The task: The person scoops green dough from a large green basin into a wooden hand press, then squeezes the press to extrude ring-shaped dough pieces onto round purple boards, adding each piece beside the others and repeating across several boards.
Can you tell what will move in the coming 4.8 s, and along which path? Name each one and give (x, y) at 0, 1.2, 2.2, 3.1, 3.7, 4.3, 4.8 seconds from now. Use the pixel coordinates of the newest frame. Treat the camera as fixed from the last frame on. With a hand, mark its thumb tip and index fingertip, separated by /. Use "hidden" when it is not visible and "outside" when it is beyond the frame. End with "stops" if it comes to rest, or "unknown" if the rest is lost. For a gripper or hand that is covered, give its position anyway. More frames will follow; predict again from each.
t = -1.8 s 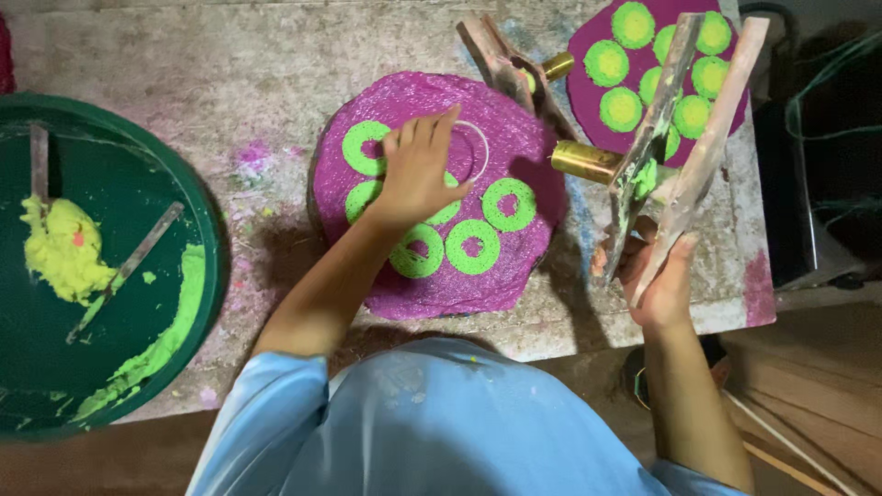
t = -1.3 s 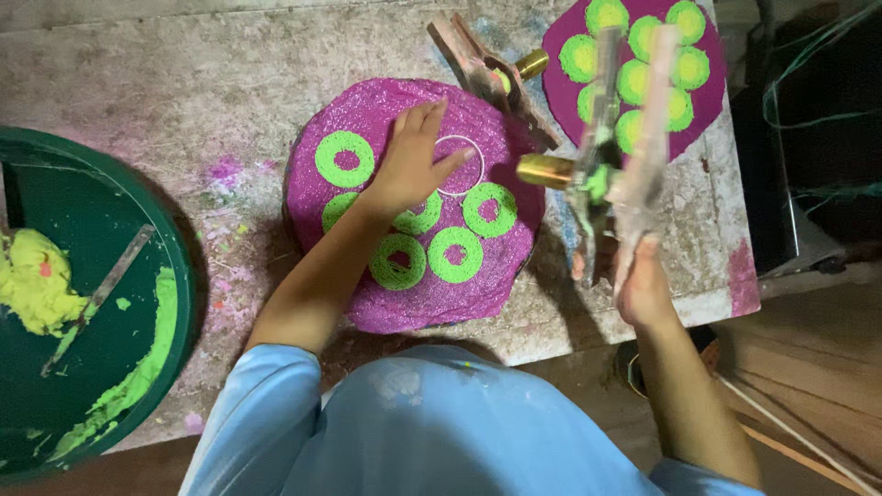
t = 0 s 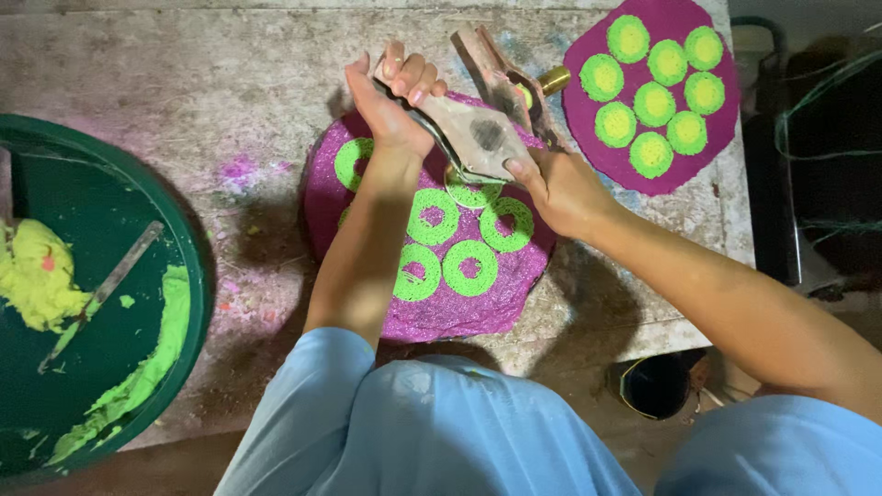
wooden hand press with green dough: (469, 138) (648, 210) outside outside outside outside outside
thin white ring: (473, 183) (426, 134) (416, 111) stops
flat spatula stick with green dough: (103, 295) (103, 295) (103, 295) (174, 282) (217, 274) (129, 388) (19, 299)
lump of green dough: (146, 369) (146, 369) (146, 369) (146, 369) (132, 340) outside outside
left hand: (363, 49)/(387, 75) (436, 170)/(415, 69) outside outside outside outside outside
right hand: (512, 160)/(520, 168) (654, 272)/(604, 265) outside outside (212, 284)/(218, 267) (105, 417)/(71, 407) outside

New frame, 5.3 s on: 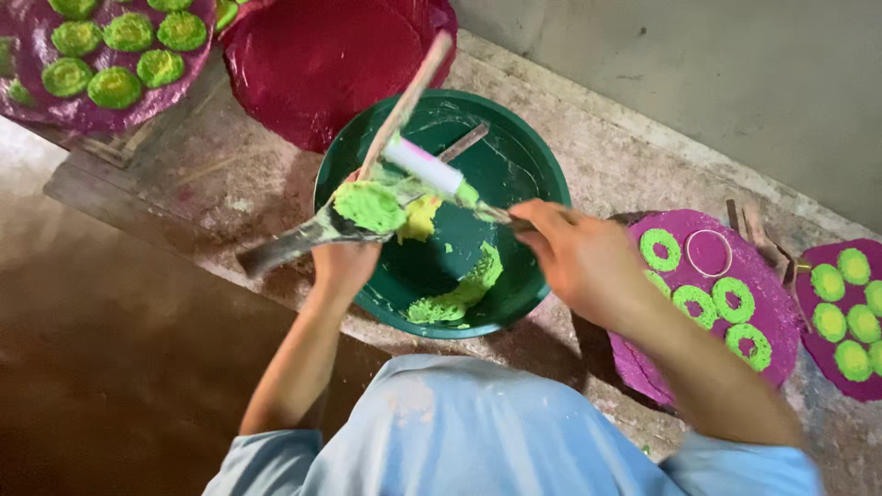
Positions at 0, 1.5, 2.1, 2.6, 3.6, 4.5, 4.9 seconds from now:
wooden hand press with green dough: (375, 196) (409, 236) (408, 230) (401, 225) (331, 151) (618, 439) (790, 460)
flat spatula stick with green dough: (496, 215) (490, 244) (499, 236) (498, 242) (438, 260) (499, 286) (499, 286)
left hand: (398, 216)/(379, 183) (415, 267)/(416, 237) (435, 257)/(430, 218) (406, 235)/(409, 196) (340, 152)/(326, 119) (589, 428)/(594, 398) (761, 485)/(770, 449)
right hand: (522, 237)/(512, 209) (472, 268)/(465, 256) (445, 254)/(445, 244) (459, 261)/(456, 250) (456, 275)/(439, 251) outside outside/(841, 429)

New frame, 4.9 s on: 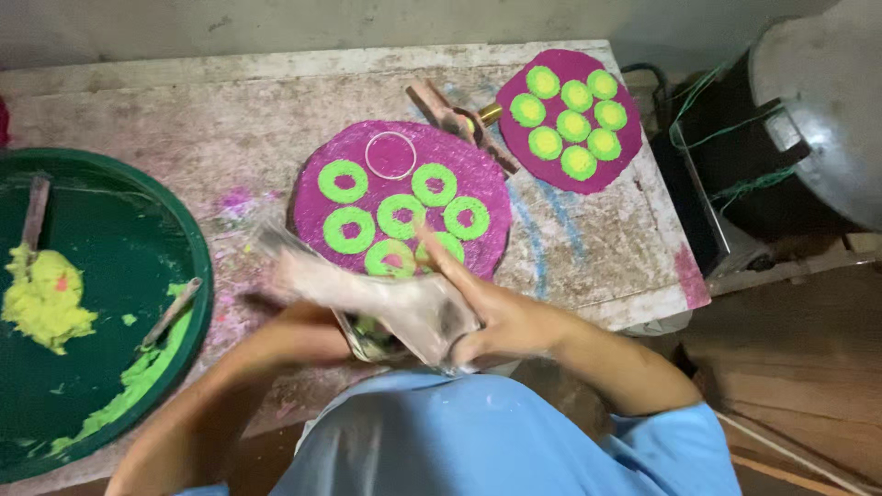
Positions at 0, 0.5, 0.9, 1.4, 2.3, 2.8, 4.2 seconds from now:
wooden hand press with green dough: (400, 310) (539, 207) (517, 191) (452, 198) (322, 210) (318, 197) (279, 103)
thin white ring: (390, 156) (390, 156) (390, 156) (390, 156) (390, 156) (390, 156) (333, 247)
left hand: (396, 347)/(413, 303) (338, 131)/(340, 137) (305, 211)/(302, 192) (324, 262)/(259, 235) (211, 180)/(230, 175) (200, 153)/(228, 152) (348, 271)/(295, 223)
right hand: (454, 357)/(420, 255) (532, 296)/(508, 251) (515, 281)/(516, 276) (494, 263)/(465, 239) (387, 224)/(417, 264) (371, 215)/(383, 225) (300, 129)/(305, 70)

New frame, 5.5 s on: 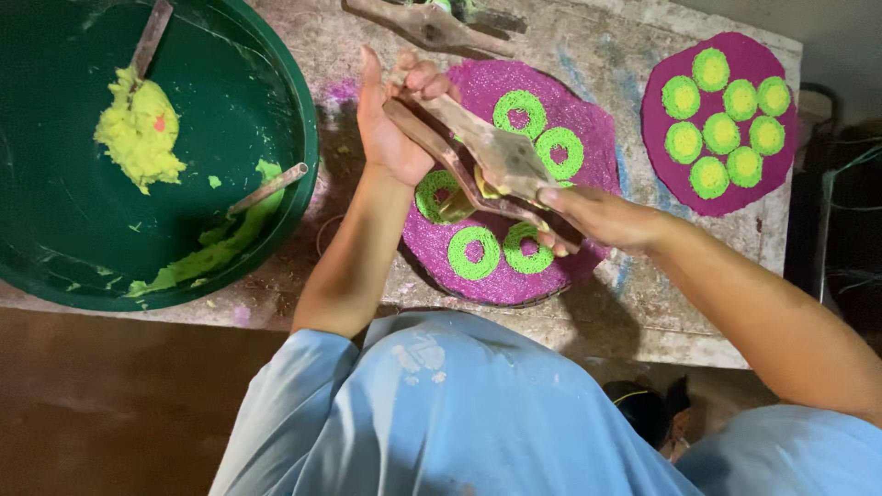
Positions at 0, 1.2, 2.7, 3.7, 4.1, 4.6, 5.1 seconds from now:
wooden hand press with yellow dough: (489, 165) (509, 117) (540, 146) (504, 146) (318, 421) (62, 287) outside
flat spatula stick with yellow dough: (149, 41) (149, 41) (149, 41) (149, 41) (149, 41) (149, 41) (116, 19)
left hand: (353, 47)/(404, 55) outside/(437, 13) (468, 15)/(496, 38) (496, 288)/(543, 177) (262, 468)/(270, 424) outside outside
right hand: (541, 192)/(537, 234) (548, 139)/(544, 173) (594, 168)/(585, 203) (589, 253)/(590, 220) (333, 481)/(317, 378) (156, 203)/(131, 174) (103, 52)/outside

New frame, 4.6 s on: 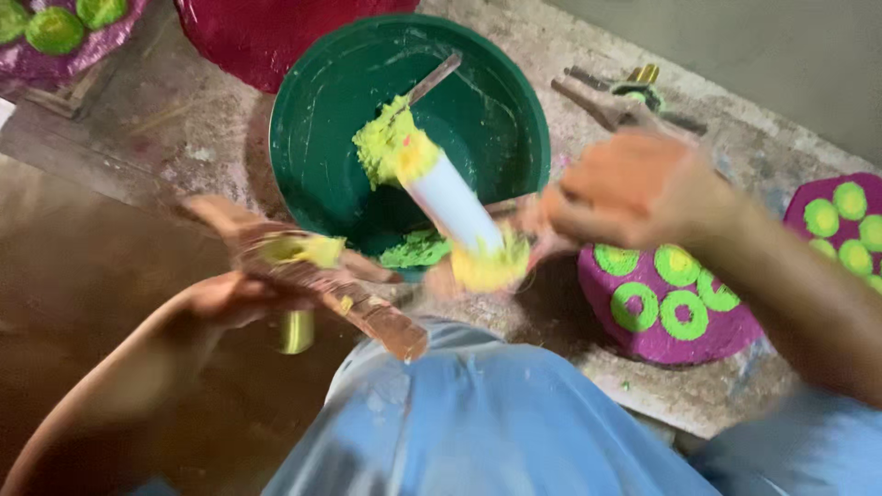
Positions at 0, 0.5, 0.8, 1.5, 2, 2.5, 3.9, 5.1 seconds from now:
wooden hand press with yellow dough: (372, 262) (279, 136) (285, 144) (293, 141) (244, 100) (362, 135) (301, 102) (237, 35)
flat spatula stick with yellow dough: (433, 80) (429, 79) (421, 118) (416, 151) (461, 145) (409, 137) (356, 118) (391, 130)
lump of yellow dough: (386, 142) (386, 142) (386, 142) (398, 147) (392, 135) (382, 134) (382, 164) (382, 164)
left hand: (317, 296)/(357, 269) (313, 165)/(301, 146) (321, 160)/(287, 127) (333, 161)/(296, 128) (285, 102)/(260, 68) (385, 167)/(376, 111) (313, 107)/(303, 74) (283, 85)/(272, 48)
right hand: (547, 226)/(555, 205) (432, 102)/(399, 59) (435, 122)/(423, 111) (429, 161)/(430, 160) (472, 150)/(462, 136) (421, 148)/(417, 138) (414, 137)/(402, 118) (388, 116)/(388, 75)

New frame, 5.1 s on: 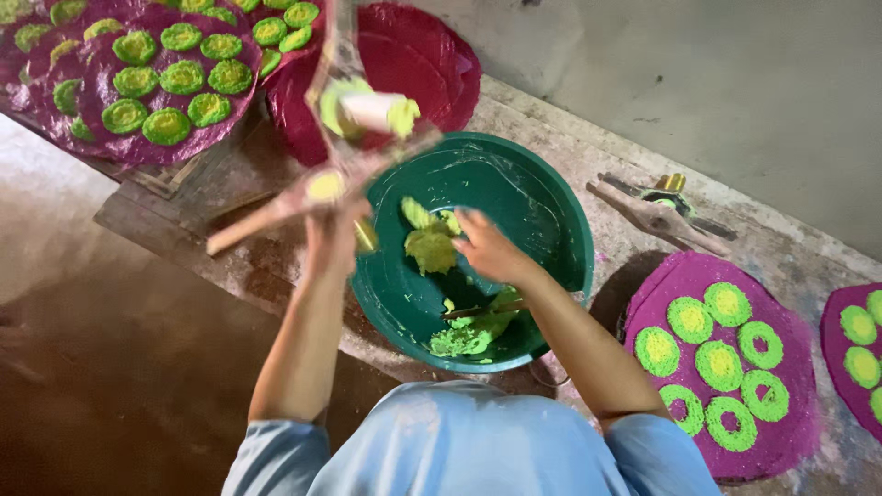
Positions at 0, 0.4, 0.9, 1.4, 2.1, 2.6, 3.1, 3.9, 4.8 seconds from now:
wooden hand press with yellow dough: (338, 158) (562, 335) (722, 461) (841, 489) (749, 420) (826, 448) (812, 448) (857, 416) (844, 356)
flat spatula stick with yellow dough: (444, 227) (452, 265) stops
left hand: (368, 197)/(362, 167) (533, 369)/(544, 315) outside/(744, 481) (778, 407)/(833, 348) (677, 320)/(695, 328) (753, 349)/(772, 347) (753, 339)/(768, 351) (804, 310)/(814, 325) (805, 254)/(819, 272)
right hand: (447, 221)/(450, 186) (656, 353)/(704, 229) outside/(787, 483) outside (809, 477)/outside outside outside outside outside/(850, 428)

